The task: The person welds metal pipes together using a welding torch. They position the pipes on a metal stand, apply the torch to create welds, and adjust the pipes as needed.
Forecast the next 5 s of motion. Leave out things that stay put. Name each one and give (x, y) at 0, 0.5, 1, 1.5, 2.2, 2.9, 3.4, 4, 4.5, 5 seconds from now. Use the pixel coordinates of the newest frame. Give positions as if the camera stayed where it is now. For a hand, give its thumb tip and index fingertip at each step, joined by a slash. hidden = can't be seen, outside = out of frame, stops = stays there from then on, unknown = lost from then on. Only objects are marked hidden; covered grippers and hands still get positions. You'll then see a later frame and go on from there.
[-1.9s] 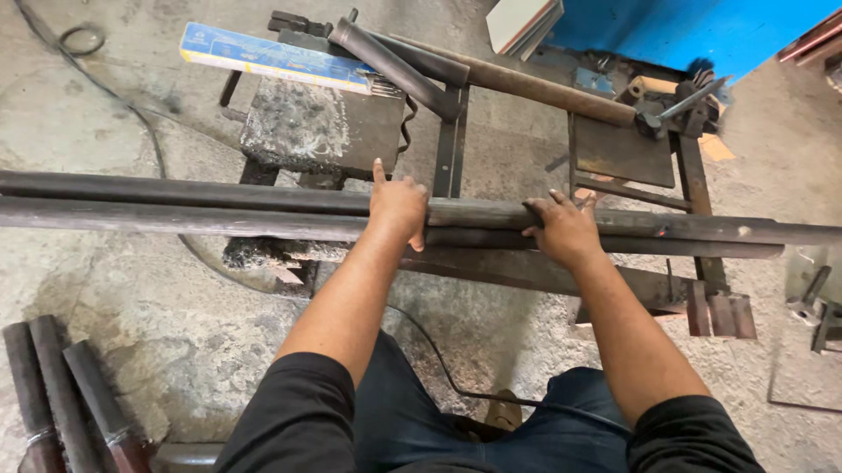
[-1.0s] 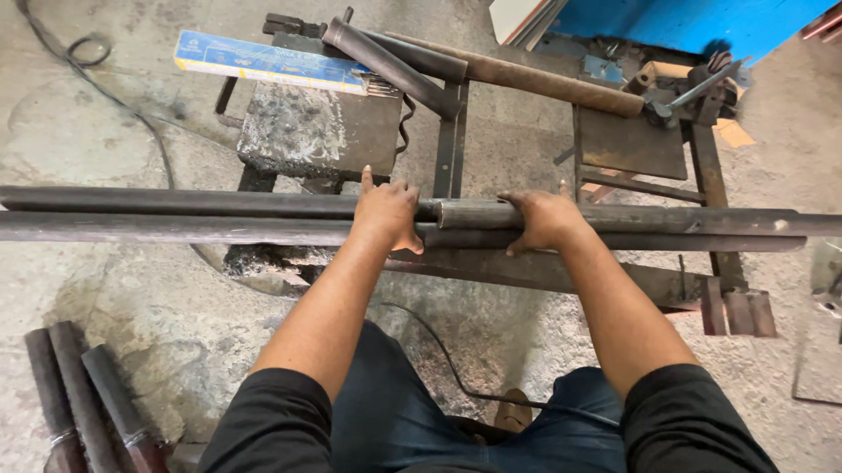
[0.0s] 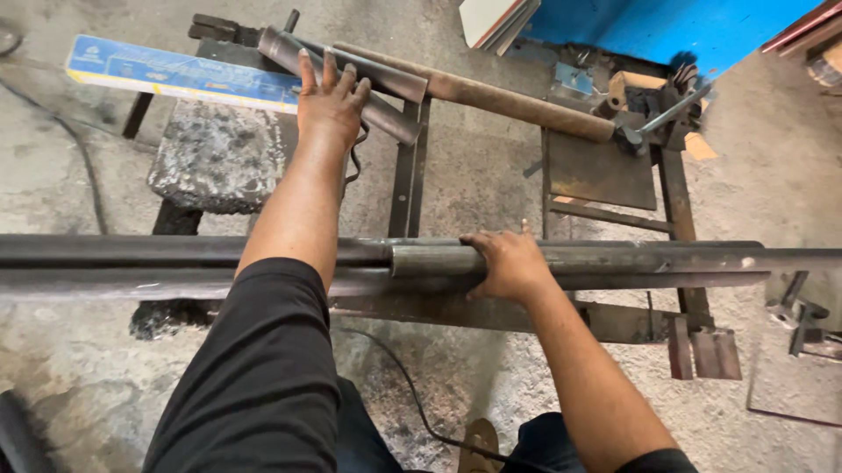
short steel pipe: (342, 87) (334, 105) (233, 246) (283, 257) (287, 261) (284, 263) (292, 260) (279, 259) (278, 260) (294, 258)
long steel pipe: (621, 260) (623, 259) (603, 264) (611, 268) (604, 265) (601, 264) (608, 264) (607, 264) (616, 267) (613, 267)
left hand: (353, 103)/(365, 77) (351, 105)/(359, 90) (267, 263)/(271, 212) (311, 284)/(311, 240) (312, 284)/(313, 241) (299, 284)/(299, 248) (314, 283)/(309, 250) (286, 272)/(291, 236) (295, 281)/(291, 241) (313, 284)/(306, 250)

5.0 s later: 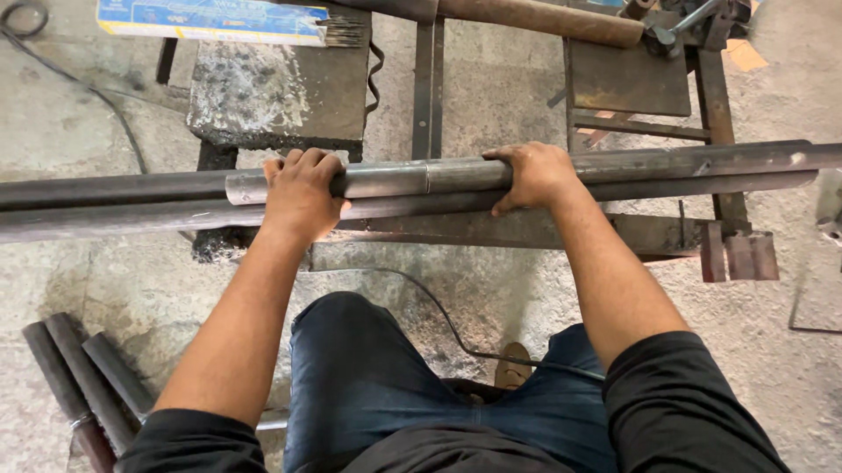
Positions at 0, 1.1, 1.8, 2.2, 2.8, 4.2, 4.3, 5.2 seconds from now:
short steel pipe: (328, 183) (327, 182) (329, 181) (299, 187) (328, 183) stops
left hand: (347, 207)/(338, 174) (309, 197)/(305, 173) (322, 204)/(310, 166) (291, 207)/(286, 178) (327, 205)/(314, 168) (339, 220)/(326, 157) (339, 230)/(327, 157) (330, 228)/(327, 165)

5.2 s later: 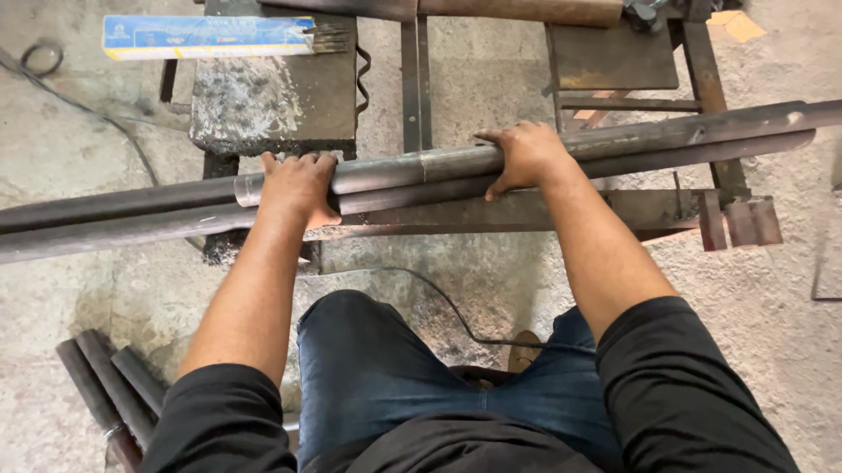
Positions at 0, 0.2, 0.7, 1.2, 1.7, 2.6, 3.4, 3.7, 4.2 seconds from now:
long steel pipe: (634, 139) (637, 143) (634, 146) (644, 144) (644, 144) (644, 144) (627, 152) (621, 152) (622, 146)
right hand: (494, 203)/(480, 133) (494, 205)/(479, 124) (490, 201)/(485, 112) (734, 276)/(745, 254) (672, 364)/(665, 358) (704, 313)/(727, 295) (483, 186)/(484, 152) (478, 187)/(479, 151) (478, 188)/(481, 135)

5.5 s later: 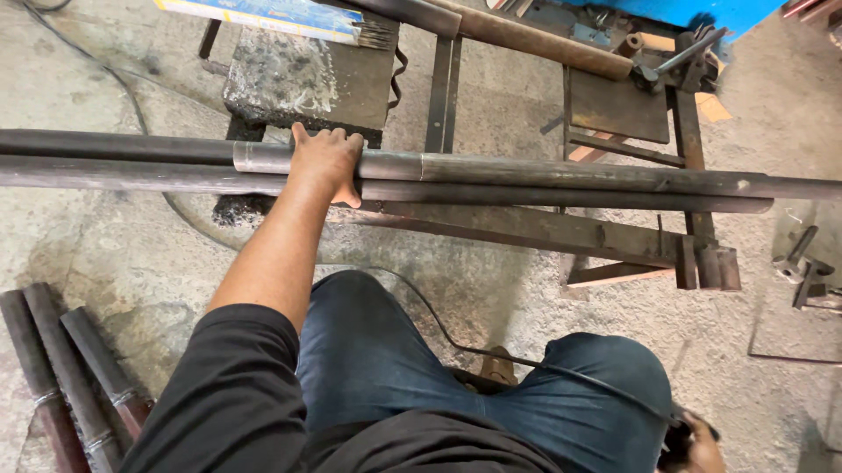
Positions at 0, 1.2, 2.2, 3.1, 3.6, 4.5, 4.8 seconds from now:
black welding electrode holder: (680, 436) (462, 205) (465, 207) (469, 210) (501, 203) (468, 242) (465, 241)
right hand: (692, 399)/(671, 396) (443, 250)/(481, 191) (440, 245)/(476, 190) (443, 245)/(480, 189) (464, 244)/(516, 194) (463, 275)/(471, 236) (460, 274)/(469, 234)

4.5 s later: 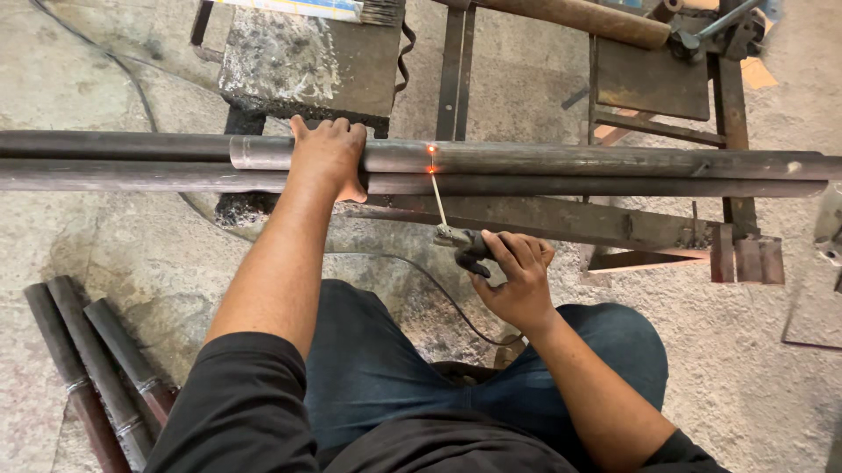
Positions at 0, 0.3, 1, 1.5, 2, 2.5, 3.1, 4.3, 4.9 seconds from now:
short steel pipe: (331, 155) (332, 154) (330, 158) (331, 159) (328, 164) (326, 177) stops
black welding electrode holder: (479, 247) (476, 246) (483, 248) (529, 229) (533, 156) (503, 147) (504, 151) (510, 152) (568, 162)
right hand: (475, 274)/(484, 234) (472, 273)/(481, 232) (472, 269)/(495, 232) (498, 261)/(551, 209) (512, 195)/(545, 147) (494, 183)/(510, 135) (496, 186)/(510, 138) (498, 187)/(516, 139) (569, 167)/(571, 144)

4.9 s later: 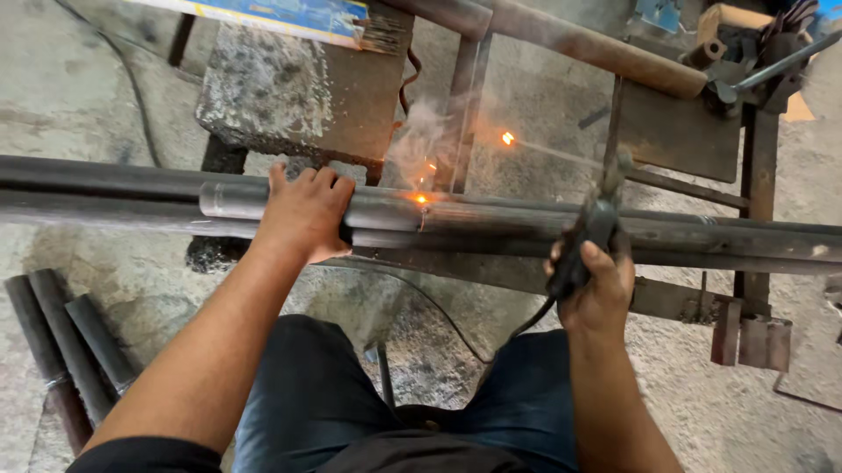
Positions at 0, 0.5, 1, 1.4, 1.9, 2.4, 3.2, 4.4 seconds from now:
short steel pipe: (312, 206) (318, 184) (308, 177) (320, 181) (324, 185) (342, 184) (371, 184) (374, 169)
long steel pipe: (639, 233) (687, 244) (717, 251) (727, 258) (730, 264) (740, 262) (772, 261) (750, 240)
black welding electrode holder: (589, 236) (647, 327) (618, 361) (621, 347) (622, 354) (605, 345) (585, 338) (542, 276)
left hand: (345, 252)/(346, 189) (302, 201)/(306, 163) (267, 189)/(273, 160) (293, 206)/(284, 166) (271, 200)/(288, 158) (304, 199)/(308, 166) (335, 203)/(331, 170) (337, 189)/(335, 142)
right hand: (590, 248)/(596, 213) (645, 336)/(645, 314) (633, 370)/(616, 345) (634, 363)/(614, 337) (632, 365)/(616, 341) (610, 355)/(608, 328) (574, 347)/(594, 312) (500, 298)/(563, 261)

